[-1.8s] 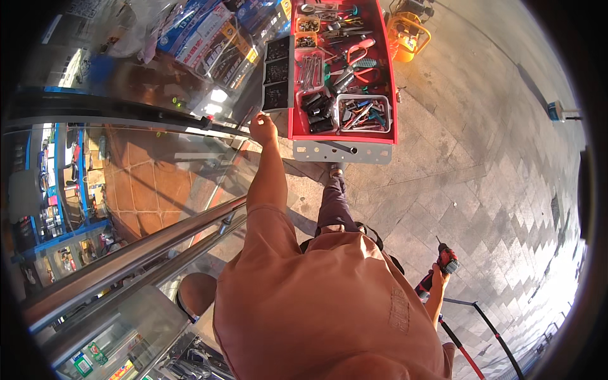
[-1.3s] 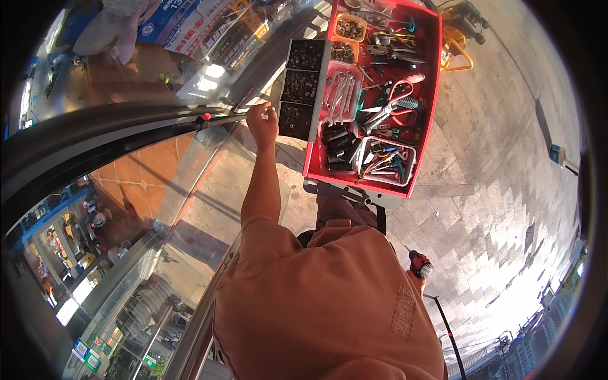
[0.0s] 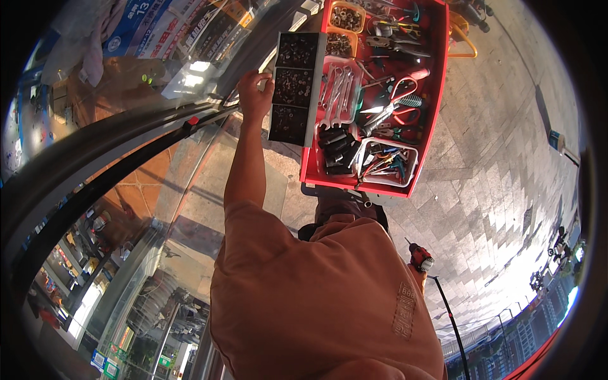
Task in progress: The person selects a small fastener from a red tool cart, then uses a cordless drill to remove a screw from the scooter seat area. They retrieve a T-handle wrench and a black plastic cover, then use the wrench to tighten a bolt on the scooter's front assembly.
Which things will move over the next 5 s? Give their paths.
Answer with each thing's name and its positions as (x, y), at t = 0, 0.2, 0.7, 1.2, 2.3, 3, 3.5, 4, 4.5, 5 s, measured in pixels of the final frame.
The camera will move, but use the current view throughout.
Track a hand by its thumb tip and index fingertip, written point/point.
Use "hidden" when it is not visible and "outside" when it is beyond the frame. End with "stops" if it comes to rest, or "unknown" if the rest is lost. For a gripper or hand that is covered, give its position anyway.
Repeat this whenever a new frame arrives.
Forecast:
red and black cordless drill: (420, 258) (420, 258) (418, 260) (414, 261) (415, 255) (412, 255) (410, 255) (407, 257) stops
left hand: (272, 81)/(268, 77) (277, 74)/(273, 70) (283, 56)/(280, 52) (271, 59)/(268, 55) (282, 124)/(281, 119) (283, 124)/(279, 115) (283, 124)/(279, 115) (279, 116)/(276, 110) (278, 95)/(274, 88) (278, 97)/(274, 90)
right hand: (409, 266)/(412, 263) (409, 265)/(412, 261) (406, 267)/(409, 264) (404, 264)/(407, 261) (404, 263)/(408, 261) (402, 263)/(405, 261) (400, 263)/(402, 261) (397, 264)/(398, 262) stops

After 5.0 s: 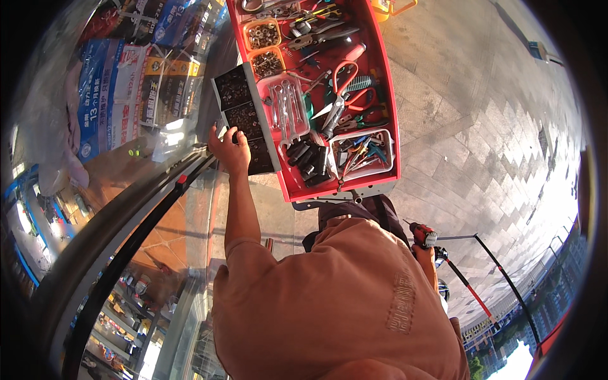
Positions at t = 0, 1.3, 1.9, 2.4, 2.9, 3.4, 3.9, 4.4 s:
left hand: (240, 133)/(234, 129) (236, 152)/(233, 149) (255, 166)/(250, 163) (258, 161)/(251, 158) (256, 159)/(250, 156) (259, 158)/(252, 158) (232, 173)/(236, 172) (235, 174)/(237, 173)

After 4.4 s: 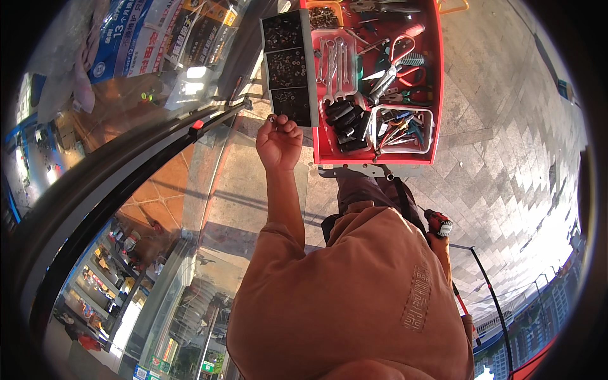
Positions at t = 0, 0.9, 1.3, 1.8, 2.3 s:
left hand: (268, 121)/(271, 119) (291, 111)/(289, 107) (291, 108)/(287, 104) (280, 106)/(276, 104) (274, 111)/(273, 103)

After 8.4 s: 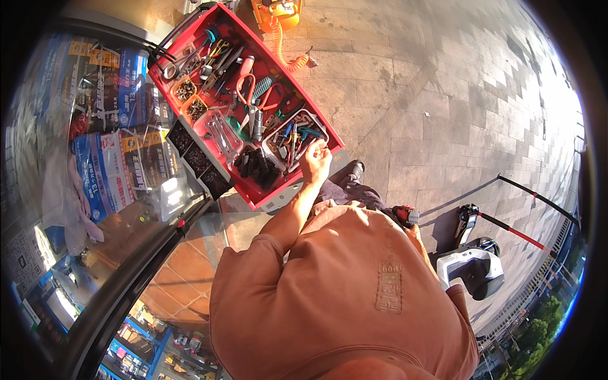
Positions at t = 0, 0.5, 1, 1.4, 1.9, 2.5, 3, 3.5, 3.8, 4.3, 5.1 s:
red and black cordless drill: hidden hidden (421, 249) (423, 267) (460, 290) (481, 304) (487, 304) (489, 298) (485, 290) (489, 291) (482, 295)
small dark screw: hidden (377, 146) (461, 213) (483, 236) (486, 272) (486, 299) (479, 308) (479, 306) hidden hidden (468, 323)
left hand: (328, 150)/(322, 140) (371, 146)/(373, 134) (471, 207)/(474, 205) (486, 234)/(483, 236) (499, 271)/(497, 272) (488, 298)/(486, 299) (479, 309)/(479, 308) (479, 307)/(478, 306) (474, 309)/(473, 308) (483, 312)/(481, 311) (469, 324)/(469, 321)

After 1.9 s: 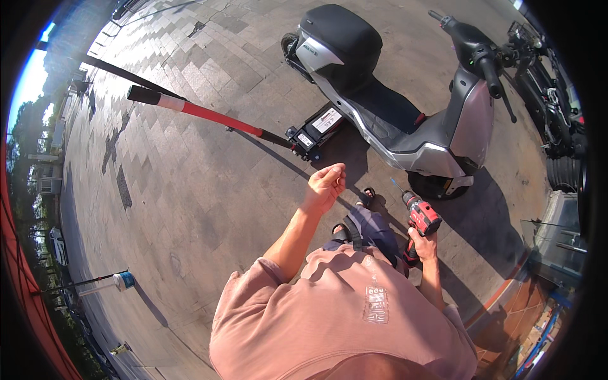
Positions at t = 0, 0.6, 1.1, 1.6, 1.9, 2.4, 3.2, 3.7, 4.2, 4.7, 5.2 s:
red and black cordless drill: (422, 216) (420, 130) (407, 102) (387, 94) (380, 113) (371, 86) (382, 79) (396, 77) (411, 82) (420, 78) (424, 76)
small dark screw: (366, 213) (386, 76) (408, 64) (403, 65) hidden hidden (449, 76) hidden hidden hidden hidden
left hand: (337, 169)/(342, 168) (380, 70)/(385, 76) (407, 59)/(407, 66) (404, 60)/(405, 67) (414, 70)/(417, 79) (399, 37)/(403, 44) (449, 70)/(447, 81) (353, 25)/(354, 27) (348, 25)/(348, 26) stops
right hand: (411, 230)/(416, 216) (410, 137)/(411, 127) (392, 102)/(402, 96) (373, 96)/(401, 90) (372, 117)/(402, 106) (365, 88)/(389, 78) (382, 85)/(403, 85) (392, 77)/(413, 83) (404, 79)/(423, 86) (411, 75)/(429, 81) (415, 73)/(433, 81)

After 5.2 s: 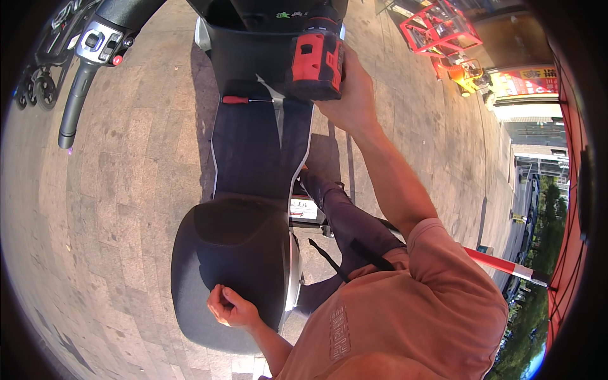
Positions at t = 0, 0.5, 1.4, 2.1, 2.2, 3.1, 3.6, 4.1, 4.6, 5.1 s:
red and black cordless drill: (316, 62) (308, 52) (305, 52) (301, 46) (302, 48) (306, 61) (326, 183) (373, 204) (367, 221) (366, 219)
left hand: (223, 289)/(220, 287) (223, 288)/(221, 286) (224, 289)/(221, 287) (225, 288)/(221, 286) (224, 288)/(221, 286) (221, 287)/(217, 285) (268, 249)/(264, 214) (347, 202)/(346, 184) (348, 217)/(346, 201) (345, 218)/(344, 202)
right hand: (307, 85)/(332, 39) (289, 78)/(324, 33) (292, 78)/(322, 35) (283, 71)/(317, 30) unknown

